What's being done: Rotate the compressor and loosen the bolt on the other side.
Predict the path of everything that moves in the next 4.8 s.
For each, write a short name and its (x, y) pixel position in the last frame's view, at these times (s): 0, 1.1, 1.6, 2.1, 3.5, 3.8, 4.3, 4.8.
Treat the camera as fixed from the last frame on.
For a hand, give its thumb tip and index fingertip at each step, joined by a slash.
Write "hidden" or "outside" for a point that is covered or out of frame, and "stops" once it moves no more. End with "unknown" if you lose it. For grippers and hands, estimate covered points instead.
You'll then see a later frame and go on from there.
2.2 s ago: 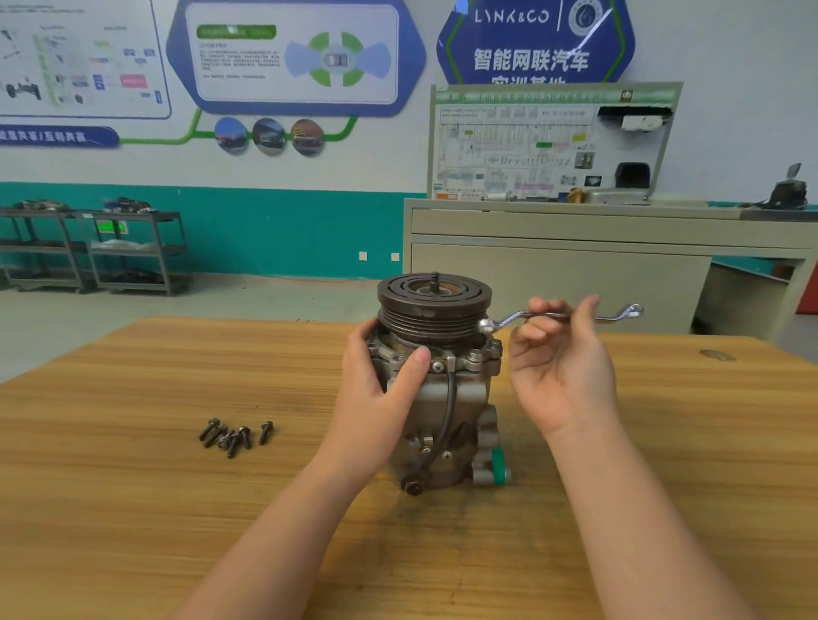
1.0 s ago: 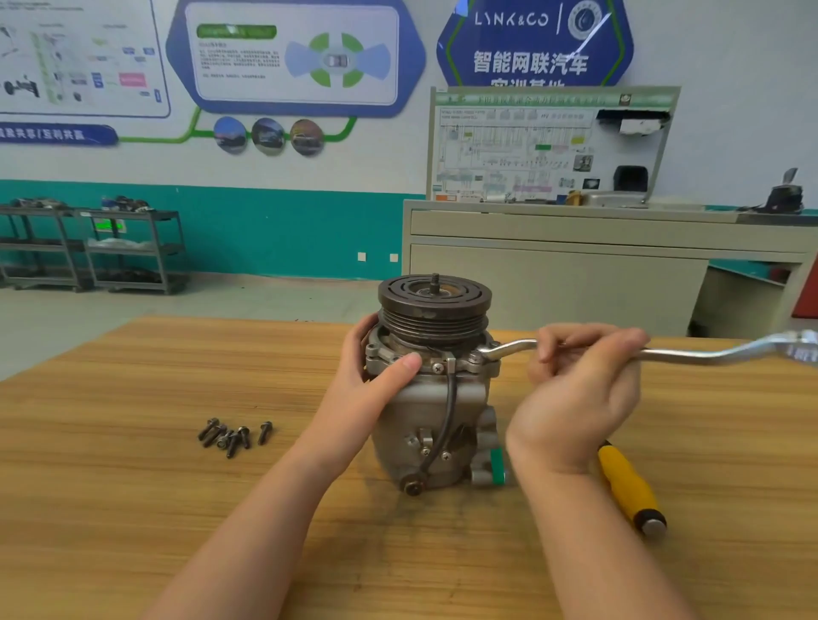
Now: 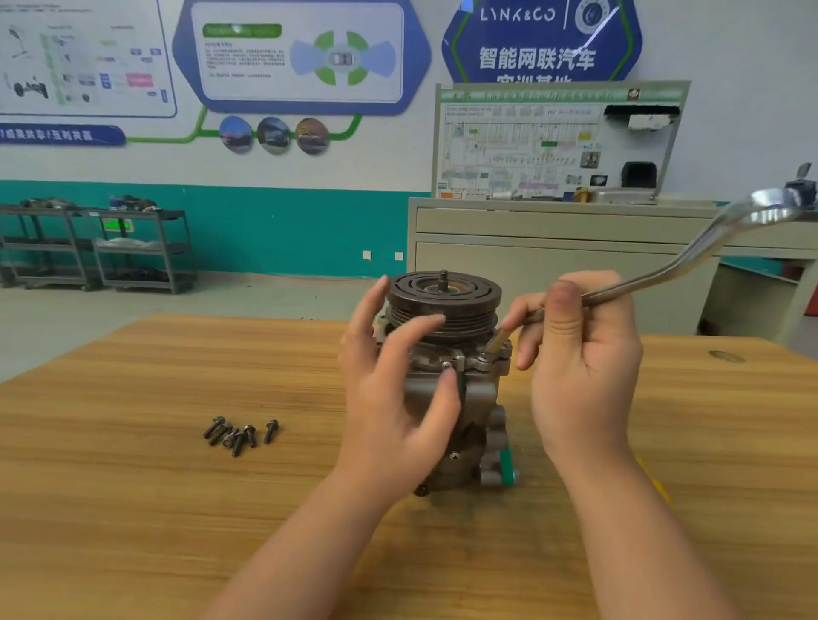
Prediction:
silver offset ring wrench: (617, 290) (643, 352) (564, 311) (609, 293) (632, 303) (615, 304) (639, 351) (576, 311)
left hand: (456, 373)/(447, 317) (393, 325)/(351, 283) (430, 347)/(382, 297) (433, 354)/(382, 298) (429, 357)/(383, 300) stops
right hand: (582, 273)/(554, 285) (628, 324)/(582, 336) (570, 288)/(549, 304) (582, 274)/(545, 294) (629, 279)/(587, 299) (597, 278)/(556, 302) (641, 322)/(580, 330) (586, 286)/(557, 302)

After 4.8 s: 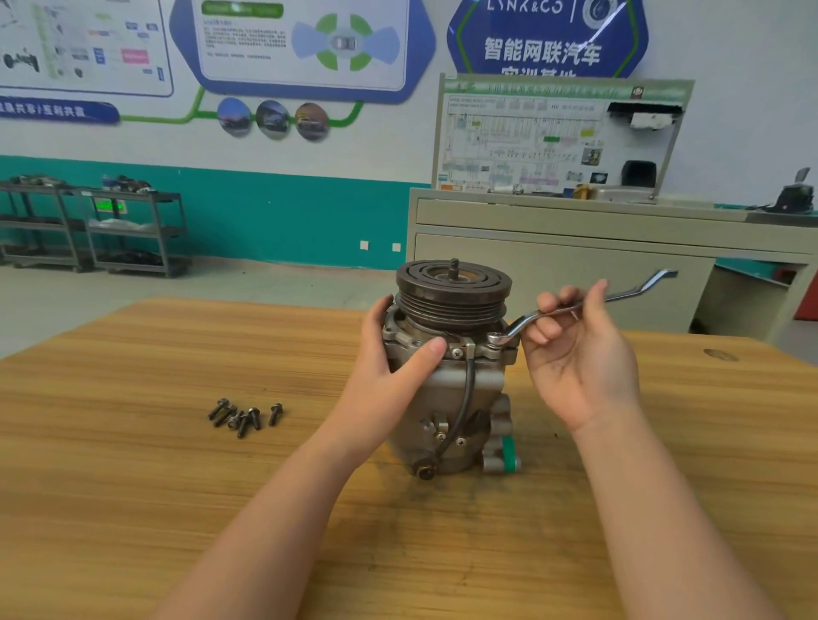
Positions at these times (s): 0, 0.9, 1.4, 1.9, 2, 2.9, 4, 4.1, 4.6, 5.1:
metal compressor with pulley: (450, 368) (444, 367) (439, 375) (439, 372) (438, 372) (442, 369) (431, 371) stops
silver offset ring wrench: (584, 304) (628, 308) (651, 311) (664, 300) (667, 301) (643, 354) (650, 331) (644, 335) (638, 342) (557, 301)
left hand: (443, 344)/(399, 287) (445, 353)/(395, 284) (462, 362)/(383, 280) (494, 363)/(371, 308) (492, 361)/(373, 308) (485, 365)/(377, 307) (442, 358)/(373, 285) stops
right hand: (595, 280)/(567, 295) (567, 271)/(541, 297) (578, 267)/(564, 280) (605, 279)/(581, 276) (608, 276)/(583, 276) (555, 297)/(589, 341) (563, 290)/(591, 345) (557, 291)/(585, 347) (535, 309)/(577, 332) (538, 283)/(546, 292)

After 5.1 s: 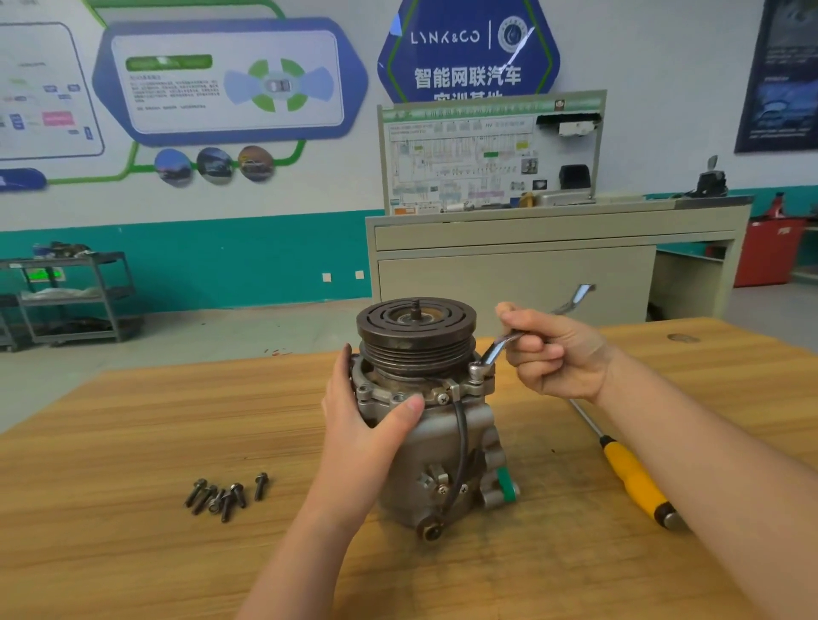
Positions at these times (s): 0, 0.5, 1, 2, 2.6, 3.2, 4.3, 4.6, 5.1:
silver offset ring wrench: (534, 326) (620, 338) (586, 409) (625, 328) (585, 360) (628, 380) (614, 328) (572, 389) (614, 346)
right hand: (514, 312)/(521, 317) (521, 313)/(564, 358) (488, 356)/(551, 397) (543, 312)/(587, 347) (492, 324)/(539, 371) (513, 356)/(559, 369) (521, 308)/(554, 357) (479, 346)/(535, 392) (521, 340)/(572, 348)

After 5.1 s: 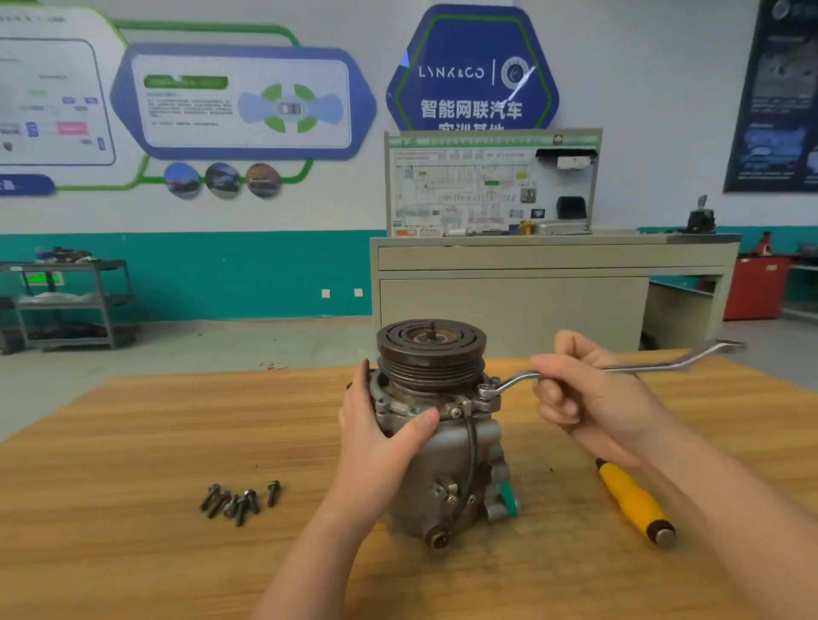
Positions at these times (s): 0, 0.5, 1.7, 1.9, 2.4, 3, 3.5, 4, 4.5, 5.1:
silver offset ring wrench: (611, 371) (542, 349) (553, 363) (515, 356) (608, 339) (566, 403) (604, 362) (591, 321) (591, 380) (545, 347)
left hand: (444, 414)/(370, 350) (440, 417)/(373, 348) (444, 415)/(371, 350) (443, 415)/(371, 349) (444, 415)/(373, 348) (447, 416)/(375, 347) (442, 414)/(372, 349) (443, 415)/(373, 348) (444, 413)/(372, 351) (423, 408)/(373, 348)
right hand: (528, 362)/(574, 371) (515, 322)/(536, 345) (511, 355)/(537, 370) (488, 337)/(506, 356) (534, 316)/(574, 359) (493, 369)/(535, 405) (528, 354)/(568, 365) (531, 302)/(566, 323) (503, 355)/(551, 390) (498, 348)/(533, 354)

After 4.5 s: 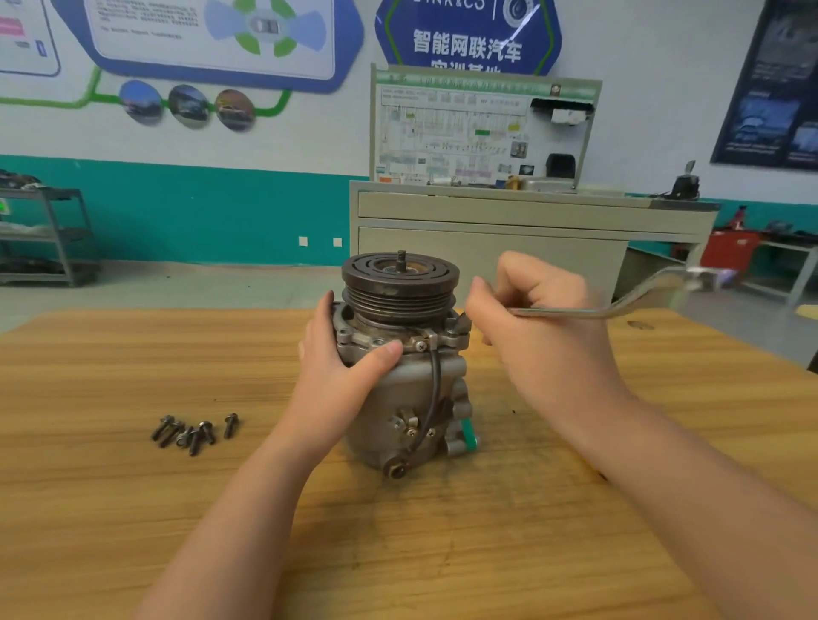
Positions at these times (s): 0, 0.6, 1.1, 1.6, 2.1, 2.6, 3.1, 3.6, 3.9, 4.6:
silver offset ring wrench: (562, 312) (519, 283) (584, 286) (564, 368) (489, 288) (594, 292) (583, 318) (532, 252) (577, 242) (516, 325)
left hand: (408, 345)/(338, 283) (388, 341)/(339, 280) (394, 342)/(337, 282) (399, 339)/(340, 280) (394, 343)/(336, 279) (394, 343)/(335, 281) (395, 341)/(336, 277) (394, 347)/(334, 280) (449, 348)/(329, 287) (453, 345)/(329, 285)
right hand: (473, 285)/(520, 320) (470, 283)/(506, 290) (500, 280)/(542, 295) (463, 305)/(506, 347) (467, 280)/(445, 283) (494, 269)/(527, 310) (480, 298)/(529, 317) (485, 242)/(517, 263) (490, 238)/(524, 265) (478, 302)/(503, 319)

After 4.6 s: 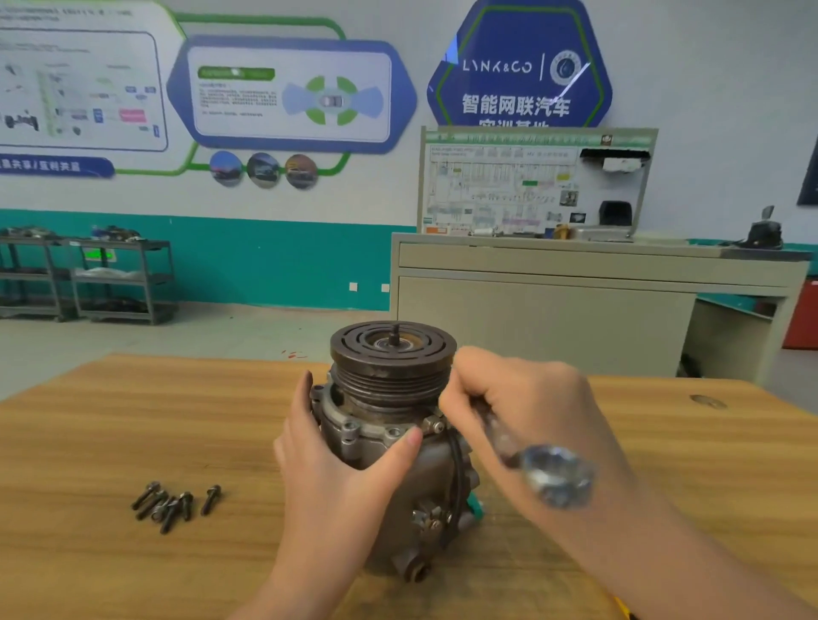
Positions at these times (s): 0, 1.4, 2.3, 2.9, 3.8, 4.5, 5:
silver offset ring wrench: (496, 432) (573, 381) (596, 347) (528, 453) (584, 350) (573, 386) (572, 360)
left hand: (436, 439)/(310, 359) (409, 446)/(309, 358) (399, 448)/(317, 351) (402, 448)/(317, 351) (387, 445)/(319, 352) (389, 427)/(318, 347) (360, 429)/(322, 346)
right hand: (456, 396)/(474, 426) (479, 343)/(527, 395) (533, 310)/(549, 355) (451, 374)/(489, 416) (510, 315)/(538, 366) (482, 345)/(510, 389) (493, 324)/(521, 382)

